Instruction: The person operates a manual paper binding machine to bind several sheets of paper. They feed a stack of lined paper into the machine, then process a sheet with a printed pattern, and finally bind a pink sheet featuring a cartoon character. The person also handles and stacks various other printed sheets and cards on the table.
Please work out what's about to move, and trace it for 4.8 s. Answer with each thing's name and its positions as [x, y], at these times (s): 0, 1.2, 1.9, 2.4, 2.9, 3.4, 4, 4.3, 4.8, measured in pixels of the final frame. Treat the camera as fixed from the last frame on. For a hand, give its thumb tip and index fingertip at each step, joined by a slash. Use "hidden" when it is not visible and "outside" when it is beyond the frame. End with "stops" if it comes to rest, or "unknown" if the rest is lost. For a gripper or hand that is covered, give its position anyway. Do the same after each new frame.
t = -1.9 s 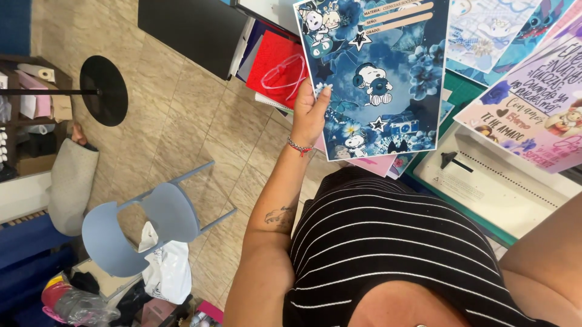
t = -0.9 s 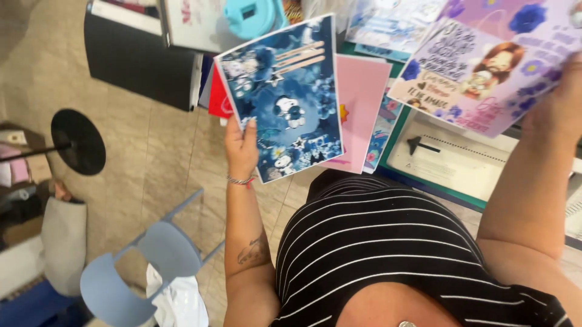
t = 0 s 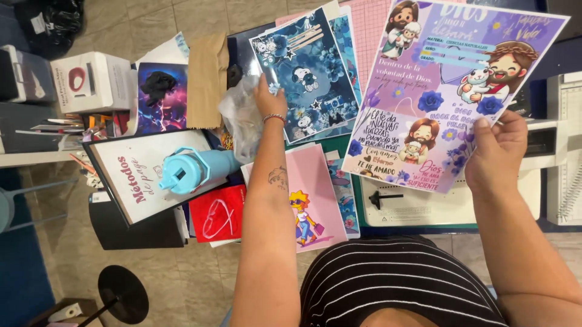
blue Snoopy cover sheet: [305, 74] [318, 125] stops
purple Jesus cartoon cover sheet: [447, 93] [393, 236] [444, 249] [520, 273] outside outside outside outside [460, 210]
left hand: [280, 89]/[263, 72] [308, 239]/[301, 224] [369, 218]/[367, 210] [429, 215]/[412, 188] [512, 230]/[491, 187] [472, 256]/[472, 257] [523, 234]/[546, 207] [471, 267]/[477, 261] [388, 258]/[386, 240]
right hand: [482, 120]/[495, 112] [466, 246]/[485, 231] [501, 287]/[508, 280] unknown

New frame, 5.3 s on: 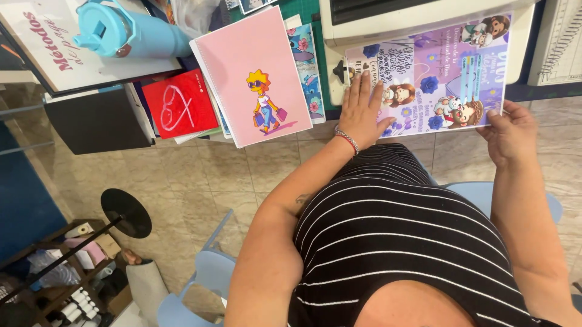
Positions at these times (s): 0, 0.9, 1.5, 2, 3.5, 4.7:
left hand: [394, 119]/[381, 82] [390, 129]/[381, 91] [387, 128]/[379, 91] [386, 127]/[379, 91] [382, 127]/[378, 92] [386, 113]/[377, 77]
right hand: [489, 110]/[496, 100] [484, 121]/[493, 115] [482, 122]/[492, 116] [479, 121]/[487, 114] [479, 119]/[487, 113] [483, 106]/[491, 99]

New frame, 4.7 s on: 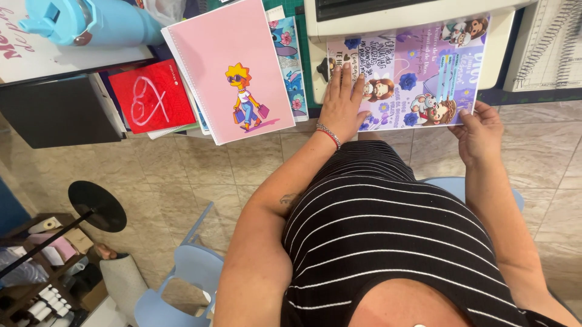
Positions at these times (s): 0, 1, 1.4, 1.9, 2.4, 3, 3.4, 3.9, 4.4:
left hand: [369, 112]/[363, 76] [375, 103]/[362, 64] stops

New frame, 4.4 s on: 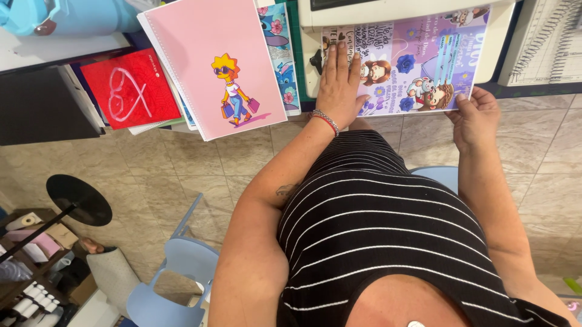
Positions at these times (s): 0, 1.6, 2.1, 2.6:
left hand: [370, 96]/[358, 53] [361, 85]/[357, 46] [358, 81]/[357, 47] [355, 81]/[357, 47]

